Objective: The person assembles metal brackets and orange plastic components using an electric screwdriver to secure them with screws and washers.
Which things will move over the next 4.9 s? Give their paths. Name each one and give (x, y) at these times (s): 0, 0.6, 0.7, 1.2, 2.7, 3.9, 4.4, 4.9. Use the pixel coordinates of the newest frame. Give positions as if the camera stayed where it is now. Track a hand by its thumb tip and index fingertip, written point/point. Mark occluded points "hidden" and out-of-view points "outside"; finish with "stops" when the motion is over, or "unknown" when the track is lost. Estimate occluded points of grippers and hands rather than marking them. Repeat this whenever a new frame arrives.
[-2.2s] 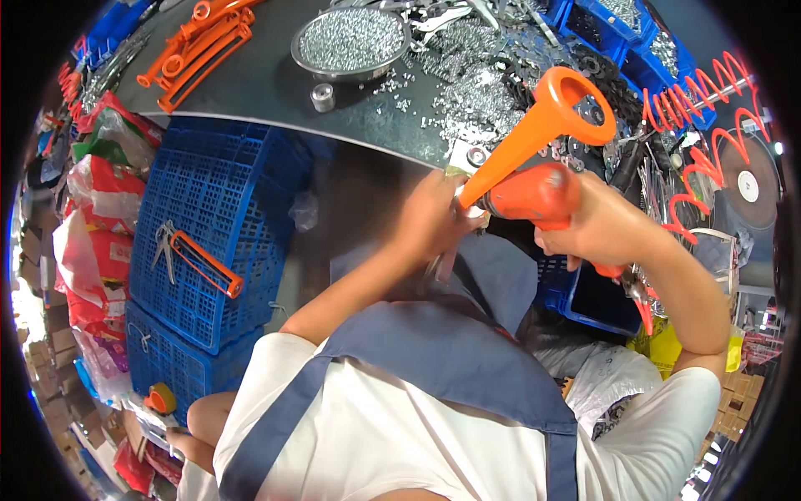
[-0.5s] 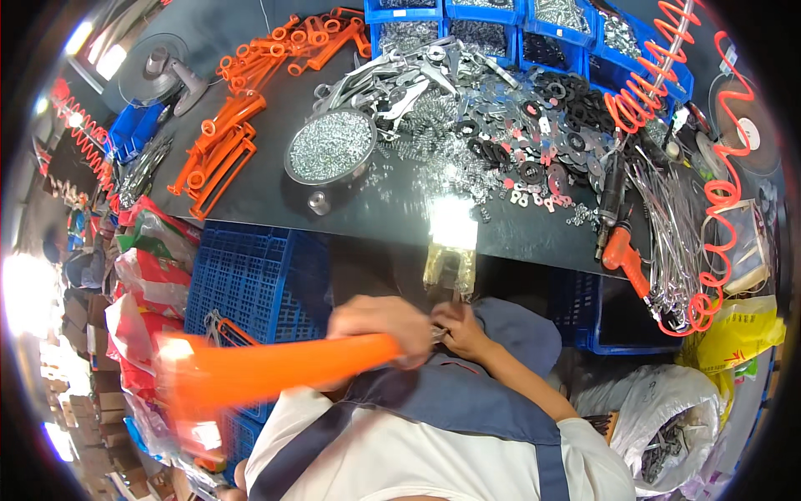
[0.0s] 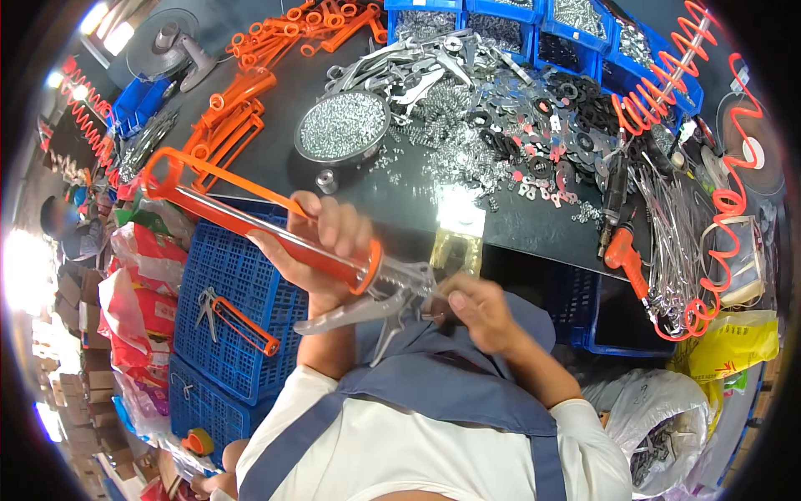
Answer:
caulking gun with orange frame and metal handle: (298, 250) (468, 214) (465, 211) (466, 206) (468, 182) (462, 207) (305, 222) (244, 324)
black straight pneumatic screwdriver: (615, 190) (615, 190) (615, 190) (615, 190) (693, 116) (603, 102) (616, 190) (616, 190)
left hand: (250, 240)/(322, 208) (472, 252)/(475, 228) (467, 252)/(471, 231) (468, 251)/(472, 233) (480, 205)/(482, 198) (483, 226)/(482, 217) (288, 199)/(314, 186) (229, 318)/(222, 301)
right hand: (453, 283)/(445, 292) (502, 205)/(500, 195) (522, 198)/(518, 185) (496, 212)/(488, 189) (673, 102)/(671, 74) (581, 109)/(585, 101) (434, 257)/(439, 205) (505, 233)/(501, 226)

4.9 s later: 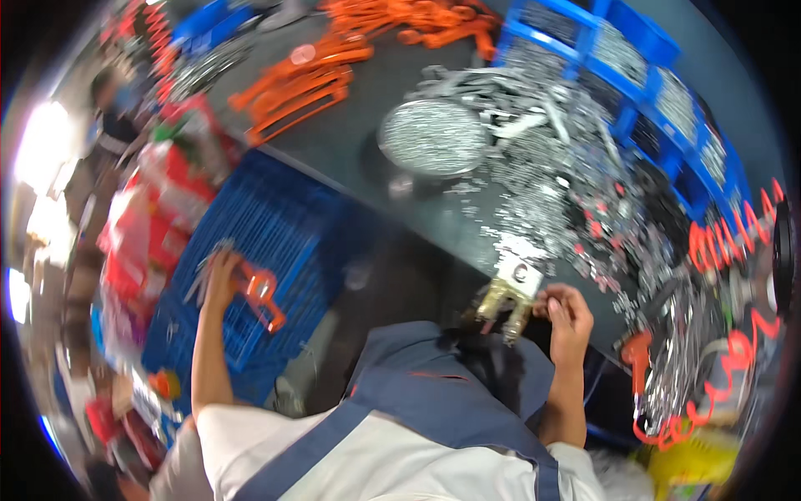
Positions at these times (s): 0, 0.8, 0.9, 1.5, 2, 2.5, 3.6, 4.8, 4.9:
caulking gun with orange frame and metal handle: (254, 288) (221, 308) stops
silver metal trigger handle: hidden hidden hidden (456, 275) (514, 326) (443, 303) (473, 295) (469, 302) (471, 304)
small flat metal release plate: hidden hidden hidden hidden hidden hidden hidden (559, 280) (525, 305)
left hand: (240, 276)/(239, 257) (262, 285)/(268, 278) (269, 286)/(275, 277) (478, 299)/(468, 258) (472, 310)/(461, 262) (460, 303)/(455, 261) (474, 308)/(474, 288) (470, 283)/(470, 275) (473, 285)/(474, 276)
right hand: (553, 301)/(551, 292) (561, 110)/(564, 104) (562, 105)/(563, 99) (497, 330)/(505, 328) (502, 342)/(511, 341) (569, 261)/(576, 252) (489, 303)/(495, 295) (568, 296)/(576, 289) (536, 319)/(545, 311)

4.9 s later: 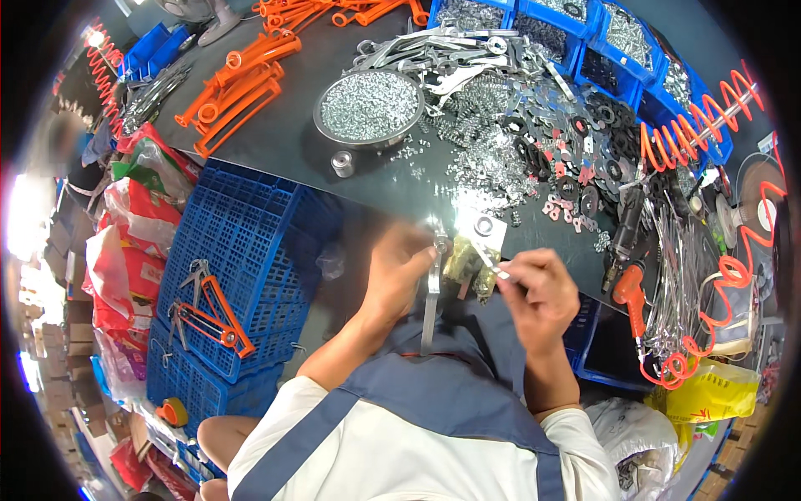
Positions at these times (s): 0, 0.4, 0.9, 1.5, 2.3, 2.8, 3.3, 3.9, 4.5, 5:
silver metal trigger handle: (434, 269) (432, 276) (433, 282) (436, 281) (439, 266) (437, 266) (433, 283) (442, 290) (374, 256) (391, 263)
small flat metal release plate: (488, 259) (447, 259) (447, 258) (465, 281) (457, 306) (458, 294) (460, 281) hidden hidden hidden
left hand: (432, 248)/(432, 240) (433, 256)/(432, 249) (438, 264)/(439, 257) (441, 268)/(437, 260) (450, 287)/(438, 269) (444, 285)/(437, 268) (430, 263)/(427, 256) (438, 294)/(437, 243) (377, 241)/(380, 195) (396, 253)/(399, 207)
right hand: (503, 272)/(510, 262) (458, 283)/(455, 272) (452, 294)/(445, 277) (476, 302)/(480, 290) (462, 291)/(460, 281) (456, 291)/(464, 275) (472, 295)/(479, 290) (441, 317)/(443, 307) (652, 300)/(659, 304) (621, 347)/(619, 342)

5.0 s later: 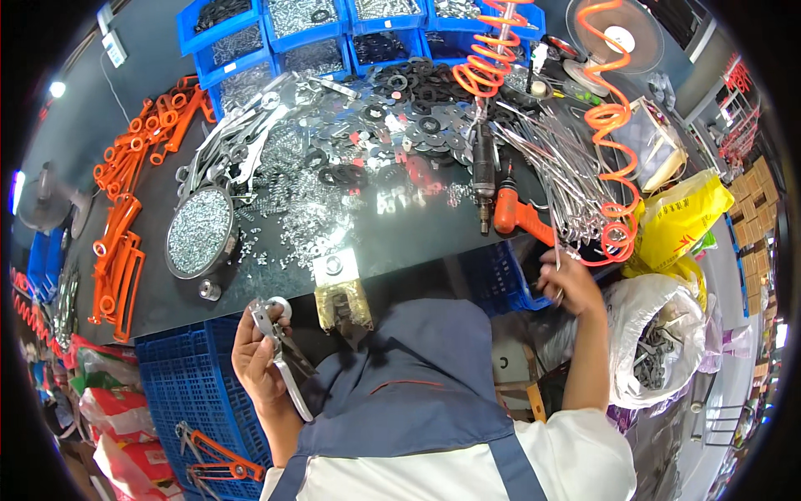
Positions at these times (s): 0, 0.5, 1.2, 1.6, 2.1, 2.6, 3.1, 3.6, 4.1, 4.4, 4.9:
silver metal trigger handle: (277, 348) (283, 331) (236, 315) (289, 345) (273, 346) (280, 343) (292, 336) (299, 345) (328, 360) (316, 348) (312, 345)
long steel plunger rod: (556, 244) (351, 298) (334, 314) (388, 362) (384, 359) (384, 364) (388, 364) (392, 365) (397, 357) hidden hidden
left hand: (271, 340)/(257, 301) (285, 310)/(263, 281) (295, 326)/(279, 286) (283, 389)/(265, 339) (294, 352)/(305, 313) (307, 329)/(311, 304) (328, 329)/(319, 293) (333, 342)/(334, 312) (356, 356)/(353, 340) (345, 342)/(347, 319) (337, 334)/(340, 322)
right hand: (545, 261)/(542, 258) (416, 318)/(392, 305) (333, 326)/(320, 295) (322, 330)/(315, 315) (413, 205)/(418, 195) (422, 206)/(417, 197) (356, 302)/(340, 300) (372, 309)/(364, 310) (370, 323)/(362, 311) (394, 182)/(400, 172) (397, 180)/(394, 174)

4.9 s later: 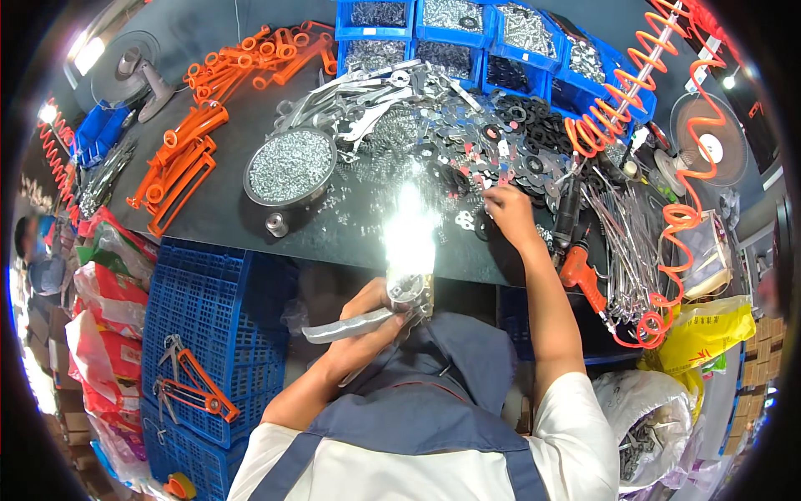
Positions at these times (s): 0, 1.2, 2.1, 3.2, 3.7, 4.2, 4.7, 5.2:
silver metal trigger handle: (378, 318) (370, 308) (410, 332) (410, 325) stops
orange caulking gun frame: hidden hidden hidden (187, 189) (187, 189) (187, 189) (187, 189) (230, 227)
black ring washer: hidden hidden (486, 230) (411, 292) stops
left hand: (402, 317)/(408, 306) (394, 302)/(394, 256) (432, 321)/(419, 289) (410, 307)/(402, 297) (352, 270)/(342, 252) (184, 197)/(163, 178) (171, 203)/(168, 200) (233, 206)/(217, 204)
right hand: (490, 202)/(488, 195) (466, 258)/(461, 249) (484, 245)/(489, 238) (452, 266)/(453, 255) (530, 220)/(535, 214) (508, 248)/(510, 242) (504, 255)/(504, 249) (490, 248)/(490, 241)

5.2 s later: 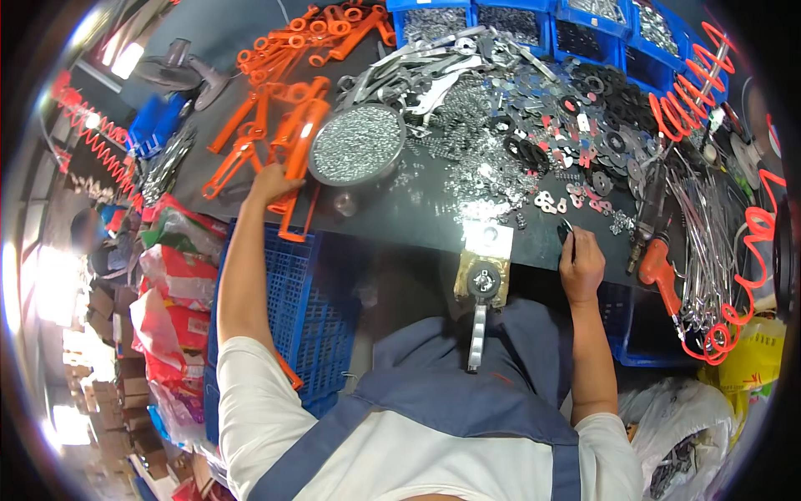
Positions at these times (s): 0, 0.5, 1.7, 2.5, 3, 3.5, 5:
orange caulking gun frame: (235, 165) (233, 152) (637, 275) (663, 278) (610, 252) (625, 245) (472, 232)
orange caulking gun frame: hidden hidden hidden hidden (229, 249) (284, 176) hidden
left hand: (303, 182)/(287, 181) (240, 167)/(237, 159) (380, 325)/(376, 322) (368, 320)/(370, 327) (229, 319)/(232, 328) (253, 179)/(241, 170) (493, 305)/(488, 271)
right hand: (571, 235)/(572, 228) (604, 235)/(598, 232) (668, 277)/(663, 240) (685, 259)/(673, 243) (644, 247)/(640, 230) (641, 254)/(643, 240) (504, 309)/(503, 303)

